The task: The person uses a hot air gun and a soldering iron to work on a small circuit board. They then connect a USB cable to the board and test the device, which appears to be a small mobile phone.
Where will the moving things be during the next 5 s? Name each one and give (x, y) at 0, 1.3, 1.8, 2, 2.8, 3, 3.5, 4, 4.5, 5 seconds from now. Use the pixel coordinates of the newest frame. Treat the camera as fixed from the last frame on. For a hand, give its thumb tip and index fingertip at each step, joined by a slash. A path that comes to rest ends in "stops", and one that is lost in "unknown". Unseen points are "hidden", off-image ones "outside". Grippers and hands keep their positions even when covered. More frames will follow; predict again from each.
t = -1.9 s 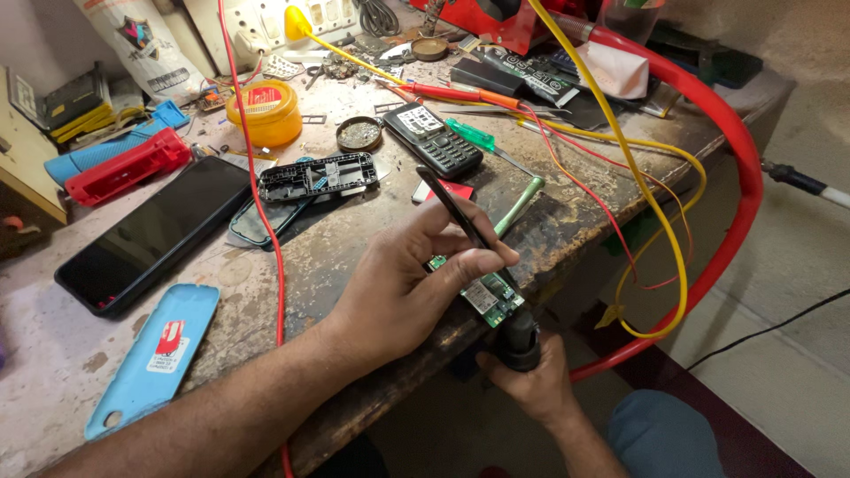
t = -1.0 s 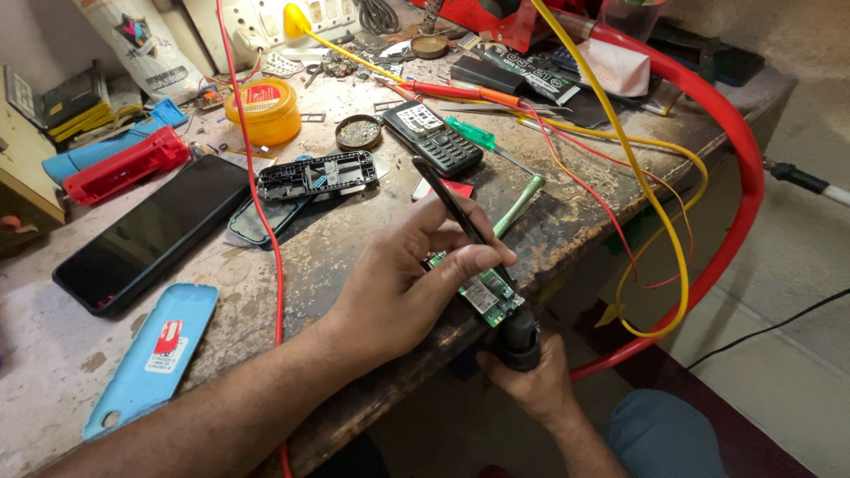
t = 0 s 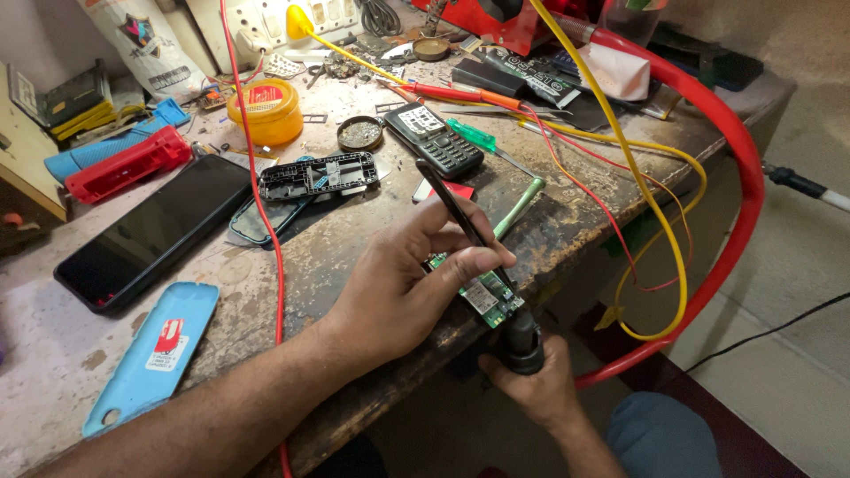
left hand: (485, 259)/(484, 237) (487, 258)/(484, 235) (490, 262)/(487, 239) (487, 258)/(487, 234) (488, 259)/(491, 234) (488, 262)/(492, 237) (489, 259)/(489, 241) (489, 260)/(490, 243) (494, 267)/(496, 253) (490, 260)/(489, 243)

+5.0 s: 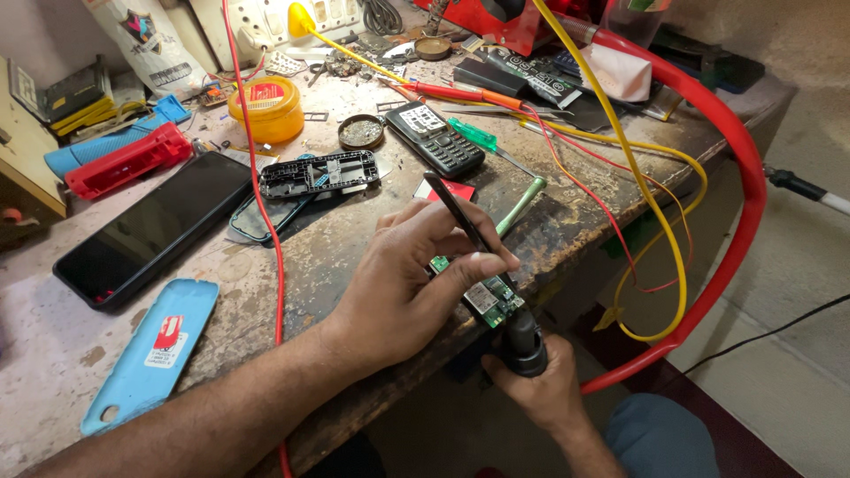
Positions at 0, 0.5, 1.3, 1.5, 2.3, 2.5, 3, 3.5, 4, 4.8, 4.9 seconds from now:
metal tweezers: (470, 230) (459, 219) (456, 424) (507, 438) (445, 313) (447, 278) (452, 284) (459, 289) (463, 293) (479, 402) (495, 438)
left hand: (494, 260)/(492, 243) (486, 243)/(477, 212) (473, 415)/(465, 381) (490, 426)/(501, 418) (485, 326)/(469, 308) (484, 297)/(479, 287) (486, 298)/(479, 285) (494, 303)/(480, 281) (491, 308)/(480, 286) (512, 367)/(494, 357) (506, 399)/(505, 385)
right hand: (490, 364)/(501, 359) (489, 366)/(503, 362) (492, 374)/(495, 361) (490, 379)/(505, 377) (486, 371)/(493, 364) (482, 372)/(492, 365) (485, 372)/(489, 359) (484, 372)/(487, 359) (483, 371)/(487, 366) (490, 372)/(497, 367) (491, 367)/(500, 369)

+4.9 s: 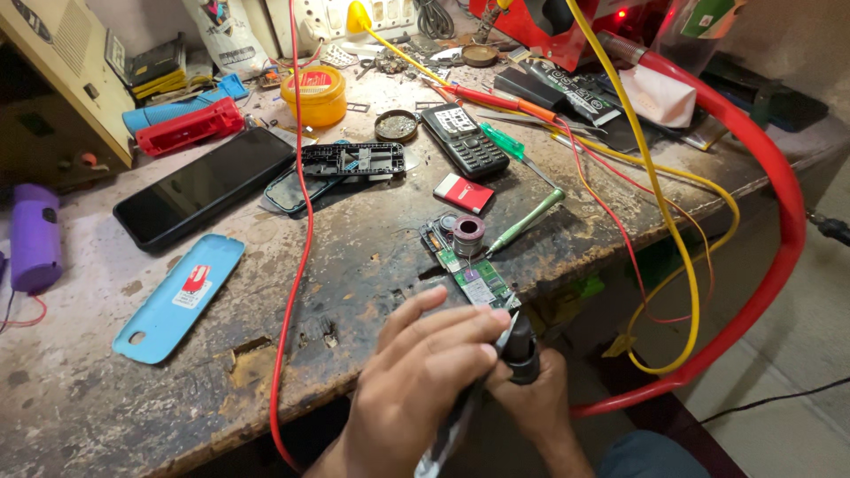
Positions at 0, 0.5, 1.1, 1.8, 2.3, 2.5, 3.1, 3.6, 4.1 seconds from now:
metal tweezers: (467, 398) (495, 389) (497, 386) stops
left hand: (484, 368)/(483, 351) (496, 395)/(496, 381) (502, 394)/(493, 386) (509, 385)/(494, 390) (513, 384)/(494, 395) (513, 383)/(494, 395) (511, 386)/(492, 398) (511, 382)/(487, 403) (512, 382)/(483, 402)

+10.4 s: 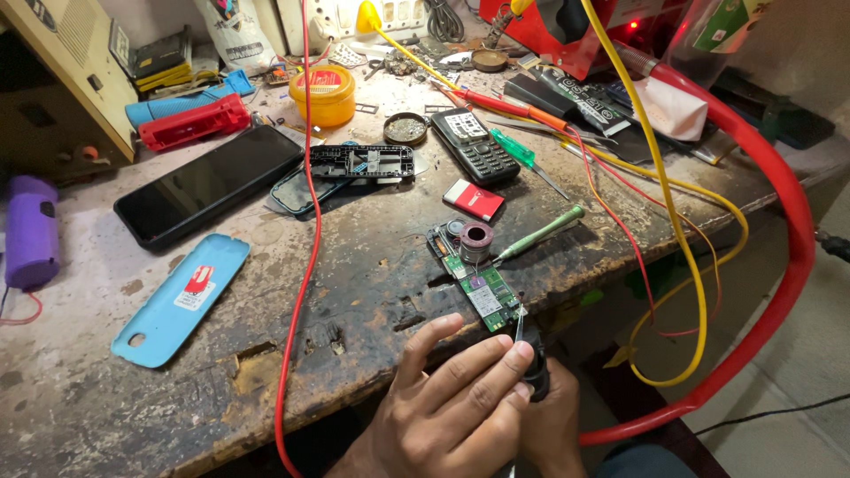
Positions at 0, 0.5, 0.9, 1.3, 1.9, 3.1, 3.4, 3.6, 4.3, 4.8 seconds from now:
left hand: (520, 394)/(501, 404) (516, 395)/(504, 398) (519, 393)/(509, 392) (517, 396)/(513, 389) stops
right hand: (501, 378)/(511, 378) (501, 376)/(506, 379) (493, 379)/(503, 375) (490, 376)/(500, 369) stops

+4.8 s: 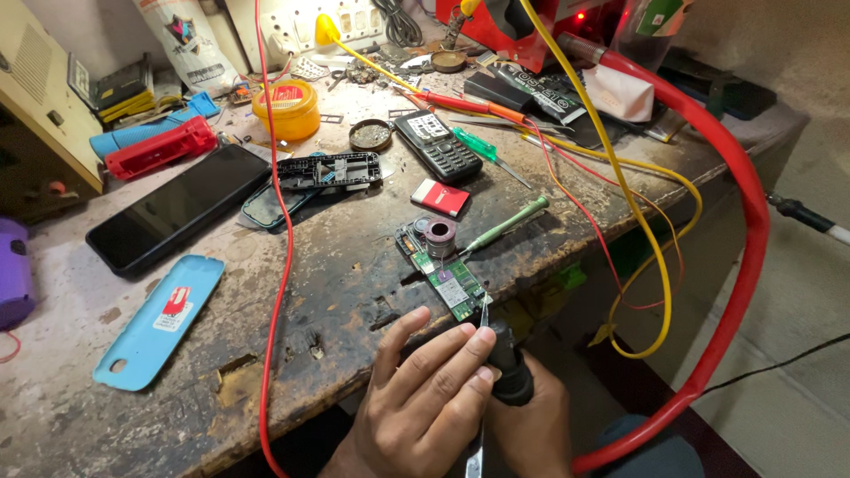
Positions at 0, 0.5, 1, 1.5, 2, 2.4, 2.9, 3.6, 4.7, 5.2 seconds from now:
hot air gun with black head and red hose: (510, 369) (510, 372) (509, 371) (510, 369) (509, 369) (510, 369) (511, 370) (510, 371) outside outside
right hand: (478, 375)/(480, 357) (477, 376)/(478, 360) (479, 376)/(479, 360) (476, 372)/(475, 357) (474, 373)/(475, 362) (475, 372)/(476, 360) (475, 367)/(473, 357) (477, 375)/(475, 357) outside outside

